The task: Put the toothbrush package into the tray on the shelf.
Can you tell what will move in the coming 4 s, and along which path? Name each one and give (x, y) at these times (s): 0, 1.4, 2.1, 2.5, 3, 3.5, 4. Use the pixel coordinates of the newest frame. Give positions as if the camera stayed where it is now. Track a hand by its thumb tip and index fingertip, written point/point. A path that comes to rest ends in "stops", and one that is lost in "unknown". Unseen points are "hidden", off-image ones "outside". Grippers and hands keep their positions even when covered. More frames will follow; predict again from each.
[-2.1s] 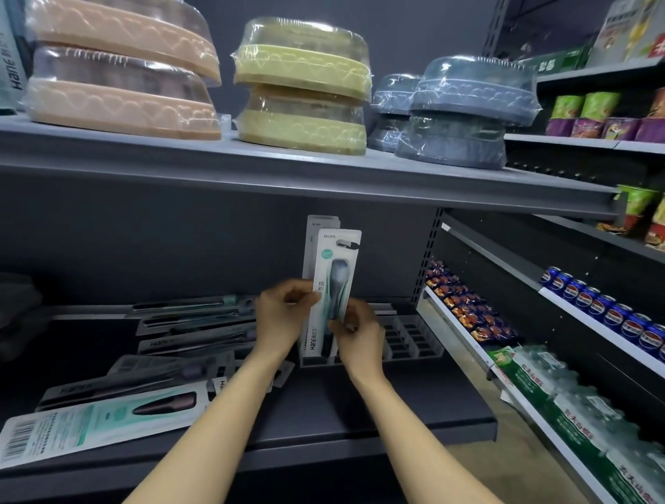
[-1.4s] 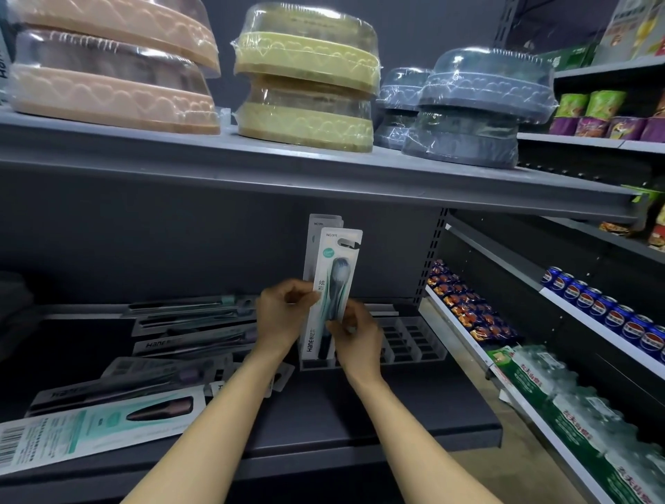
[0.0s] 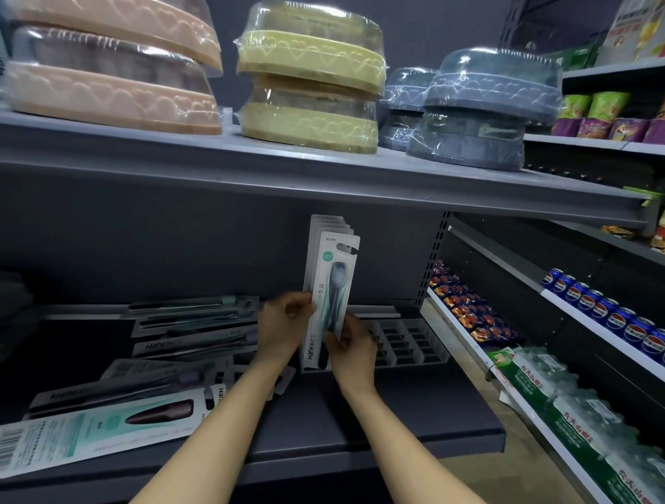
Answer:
purple toothbrush package: (133, 385) (106, 393) (292, 300) (401, 308) (402, 283) (392, 277) (381, 266)
left hand: (308, 305)/(311, 295) (197, 385)/(205, 381) (324, 283)/(305, 249) (379, 302)/(392, 277) (379, 288)/(382, 254) (367, 293)/(372, 253) (378, 282)/(366, 246)
right hand: (330, 335)/(327, 316) (230, 366)/(233, 372) (282, 326)/(290, 312) (379, 318)/(395, 316) (385, 291)/(399, 284) (377, 292)/(385, 285) (375, 279)/(373, 274)

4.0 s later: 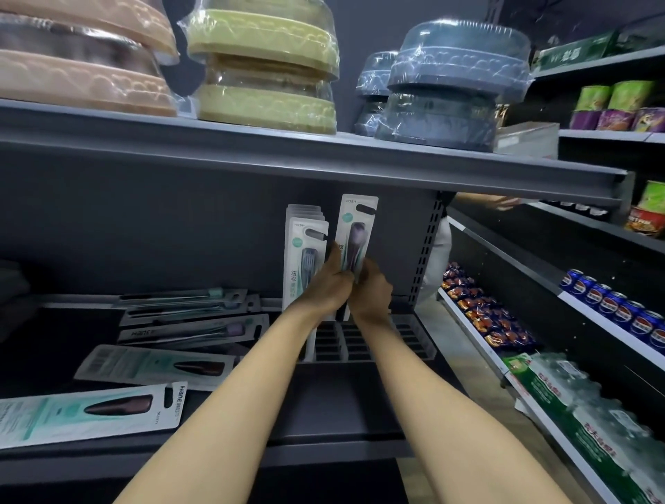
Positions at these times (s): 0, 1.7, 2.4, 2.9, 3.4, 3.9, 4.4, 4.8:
purple toothbrush package: (353, 255) (336, 257) (333, 266) stops
left hand: (351, 271)/(342, 235) (352, 282)/(332, 261) (361, 315)/(353, 284) (240, 327)/(263, 325) (204, 336)/(214, 307) (208, 356)/(222, 348) (207, 331)/(213, 327) (198, 323)/(219, 311)

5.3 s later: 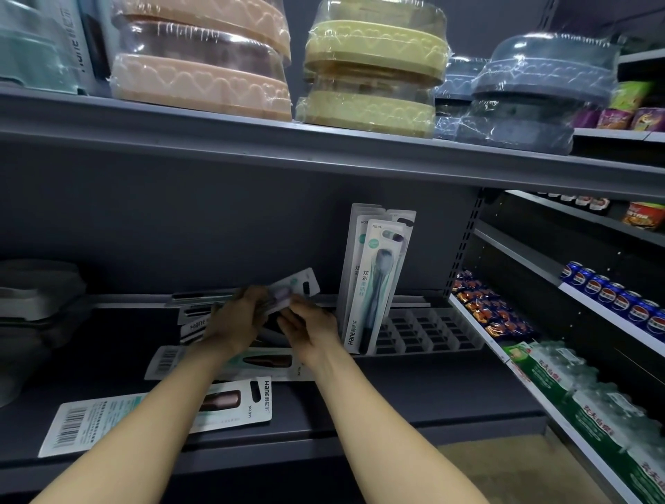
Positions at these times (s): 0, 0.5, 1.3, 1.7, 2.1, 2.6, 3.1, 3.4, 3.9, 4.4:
purple toothbrush package: (255, 307) (258, 273) (298, 333) (357, 334) (391, 321) (422, 282) (419, 270) (417, 271) (407, 269) (409, 263)
left hand: (264, 312)/(267, 294) (259, 286)/(248, 264) (294, 327)/(297, 316) (354, 331)/(359, 320) (390, 321)/(393, 312) (400, 306)/(432, 280) (391, 302)/(409, 268) (392, 301)/(411, 278) (408, 297)/(407, 269) (421, 291)/(400, 256)
right hand: (284, 305)/(287, 294) (290, 279)/(293, 261) (318, 302)/(345, 276) (371, 313)/(379, 302) (393, 337)/(402, 314) (424, 303)/(425, 283) (424, 291)/(425, 284) (420, 293)/(418, 284) (411, 288)/(407, 286) (410, 285)/(412, 286)

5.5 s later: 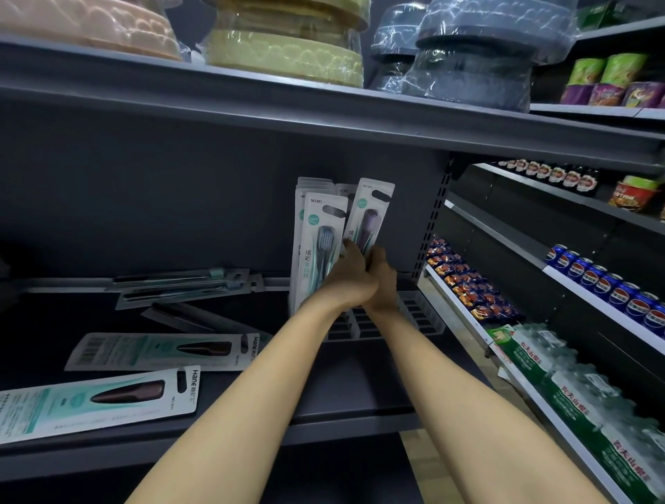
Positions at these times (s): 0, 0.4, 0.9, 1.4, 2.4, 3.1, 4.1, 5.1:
purple toothbrush package: (364, 239) (363, 237) (364, 236) (357, 235) (358, 234) (358, 234) (355, 244) (354, 253)
left hand: (368, 269)/(344, 234) (368, 265)/(345, 233) (366, 269)/(345, 233) (359, 271)/(343, 233) (361, 271)/(345, 233) (362, 271)/(343, 233) (364, 270)/(345, 237) (319, 260)/(265, 244)
right hand: (357, 263)/(364, 264) (356, 262)/(360, 263) (353, 261)/(360, 261) (354, 259)/(360, 259) (353, 262)/(361, 261) (351, 258)/(361, 259) (352, 268)/(361, 267) (350, 282)/(370, 262)

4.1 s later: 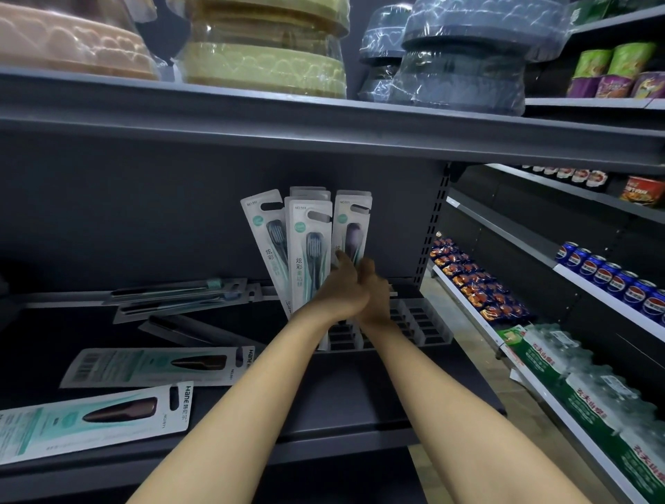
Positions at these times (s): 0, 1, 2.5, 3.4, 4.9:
pink toothbrush package: (157, 367) (157, 367) (157, 367) (157, 367) (176, 356)
blue toothbrush package: (274, 257) (275, 258) (334, 258) hidden hidden
left hand: (358, 279)/(339, 245) (312, 270)/(258, 254) (282, 268)/(295, 279) (305, 261)/(296, 257) (153, 361)/(175, 340)
right hand: (349, 276)/(358, 275) (347, 290)/(367, 269) (346, 265)/(338, 276) (328, 260)/(317, 277) (216, 356)/(226, 335)

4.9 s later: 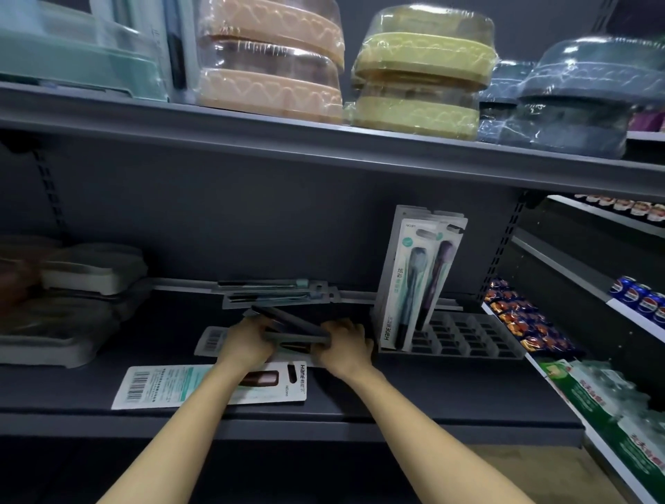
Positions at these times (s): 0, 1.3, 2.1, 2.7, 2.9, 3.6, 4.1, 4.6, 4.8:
pink toothbrush package: (286, 340) (312, 288) (345, 315) (409, 357) (426, 367) (533, 328) (508, 283) (500, 262) (492, 264)
left hand: (267, 342)/(281, 327) (304, 315)/(300, 315) (336, 330)/(340, 321) (378, 341)/(400, 342) (401, 348)/(414, 356) (487, 295)/(494, 286) (472, 326)/(494, 289) (457, 306)/(465, 271) (452, 308)/(458, 273)
right hand: (317, 344)/(321, 327) (344, 319)/(331, 326) (358, 346)/(347, 335) (450, 307)/(443, 295) (470, 354)/(478, 343) (511, 351)/(518, 346) (484, 304)/(488, 298) (475, 292)/(476, 292) (472, 291)/(471, 285)

